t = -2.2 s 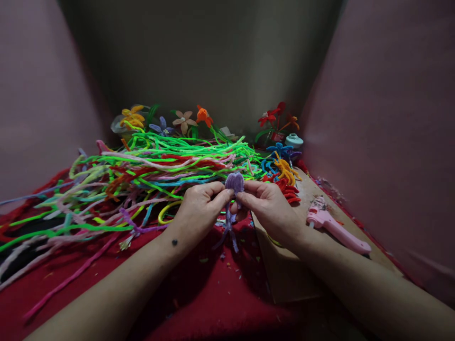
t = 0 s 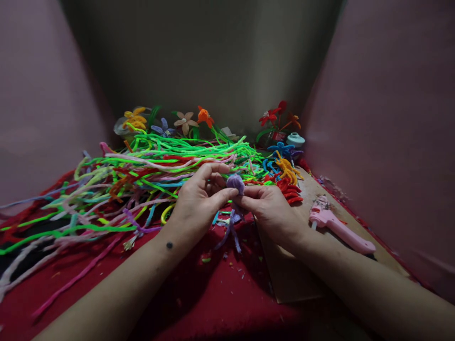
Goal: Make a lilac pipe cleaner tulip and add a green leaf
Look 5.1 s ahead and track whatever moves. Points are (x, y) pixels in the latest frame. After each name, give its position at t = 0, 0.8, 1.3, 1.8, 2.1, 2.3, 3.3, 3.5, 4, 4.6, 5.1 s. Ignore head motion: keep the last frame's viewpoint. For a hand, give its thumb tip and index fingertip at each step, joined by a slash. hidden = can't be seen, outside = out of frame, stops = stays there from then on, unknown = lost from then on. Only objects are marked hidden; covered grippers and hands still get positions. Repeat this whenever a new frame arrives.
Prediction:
left hand: (237, 190)/(232, 176) (227, 189)/(232, 187) (227, 187)/(228, 186) (228, 188)/(229, 189) (229, 188)/(229, 188) (230, 188)/(229, 188) (231, 190)/(232, 185) (229, 189)/(232, 186) (224, 191)/(233, 190) (228, 181)/(224, 184) (227, 188)/(227, 192)
right hand: (233, 198)/(231, 206) (235, 194)/(233, 204) (236, 192)/(232, 199) (236, 199)/(246, 196) (236, 199)/(246, 197) (237, 198)/(246, 198) (245, 191)/(246, 192) (249, 189)/(248, 190) (253, 186)/(253, 192) (242, 186)/(241, 187) (243, 191)/(238, 193)

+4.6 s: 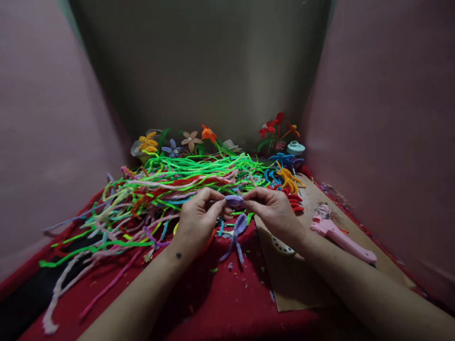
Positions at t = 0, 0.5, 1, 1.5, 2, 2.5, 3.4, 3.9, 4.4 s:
left hand: (229, 200)/(225, 202) (229, 206)/(228, 208) (223, 208)/(229, 212) (229, 206)/(224, 195) (225, 213)/(234, 209) (229, 208)/(226, 191) (227, 199)/(228, 201) (227, 201)/(227, 204) (227, 198)/(224, 193)
right hand: (242, 203)/(241, 204) (244, 206)/(240, 208) (242, 207)/(241, 212) (250, 202)/(246, 203) (252, 202)/(247, 202) (244, 207)/(244, 215) (238, 216)/(246, 224) stops

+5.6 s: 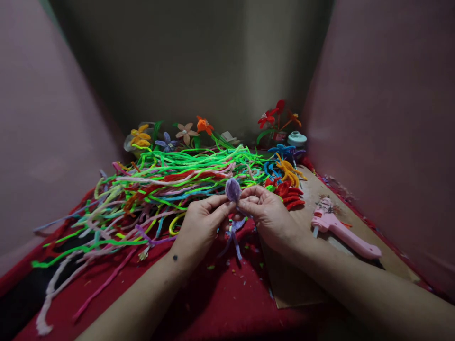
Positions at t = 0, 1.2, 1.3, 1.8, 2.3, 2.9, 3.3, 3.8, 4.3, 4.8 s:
lilac pipe cleaner petal: (232, 190) (234, 200) (233, 199) (232, 199) (232, 197) (232, 196) (234, 199) (232, 197) (231, 196) (234, 199)
left hand: (240, 204)/(242, 203) (233, 209)/(236, 219) (234, 210)/(236, 220) (238, 213)/(239, 217) (235, 210)/(237, 216) (232, 210)/(234, 218) (232, 212)/(235, 218) (236, 210)/(230, 222) (235, 212)/(229, 220) (238, 214)/(236, 218)
right hand: (236, 201)/(246, 197) (236, 202)/(237, 208) (236, 201)/(237, 209) (238, 202)/(240, 208) (238, 200)/(238, 207) (237, 205)/(232, 209) (237, 205)/(239, 211) (237, 207)/(237, 207) (236, 211)/(237, 207) (237, 209)/(238, 203)

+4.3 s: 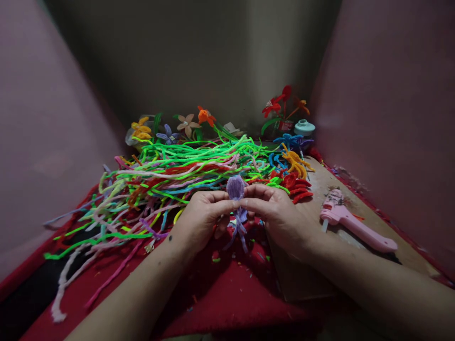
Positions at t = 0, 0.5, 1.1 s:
left hand: (240, 205)/(233, 213) (243, 206)/(241, 211) (240, 201)/(239, 202)
right hand: (241, 203)/(242, 199) (242, 201)/(242, 195) (244, 190)/(247, 182)

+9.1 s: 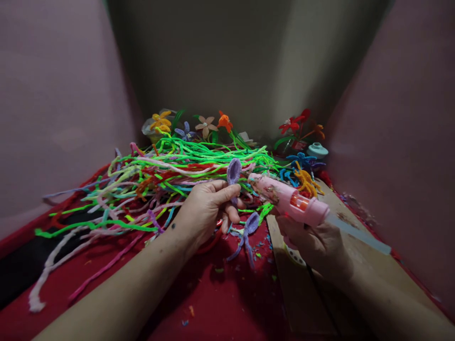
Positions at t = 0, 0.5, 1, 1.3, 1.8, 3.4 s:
pink hot glue gun: (290, 202) (288, 203) (291, 202) (289, 203) (291, 204) (301, 201)
right hand: (274, 215)/(266, 187) (275, 223)/(265, 187) (279, 213)/(266, 193) (278, 216)/(265, 196) (277, 220)/(266, 203) (285, 215)/(280, 199)

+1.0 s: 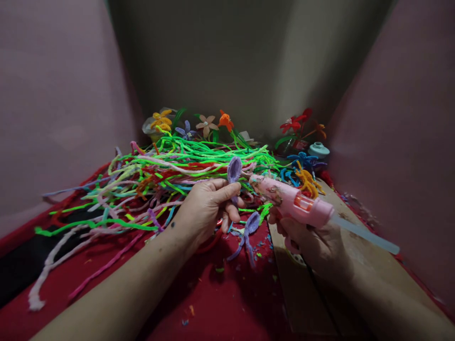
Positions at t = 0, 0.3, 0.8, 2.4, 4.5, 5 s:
lilac pipe cleaner petal: (234, 171) (234, 172) (235, 171) (238, 174) (244, 180) (244, 180)
pink hot glue gun: (293, 202) (291, 203) (293, 203) (303, 201) hidden (301, 203)
left hand: (244, 186)/(241, 199) (243, 187)/(242, 198) (243, 185)/(241, 201) (245, 188)/(241, 202) (250, 194)/(244, 206) (249, 195)/(243, 207)
right hand: (281, 213)/(267, 193) (280, 216)/(266, 195) (278, 220)/(267, 203) (287, 215)/(281, 199) unknown

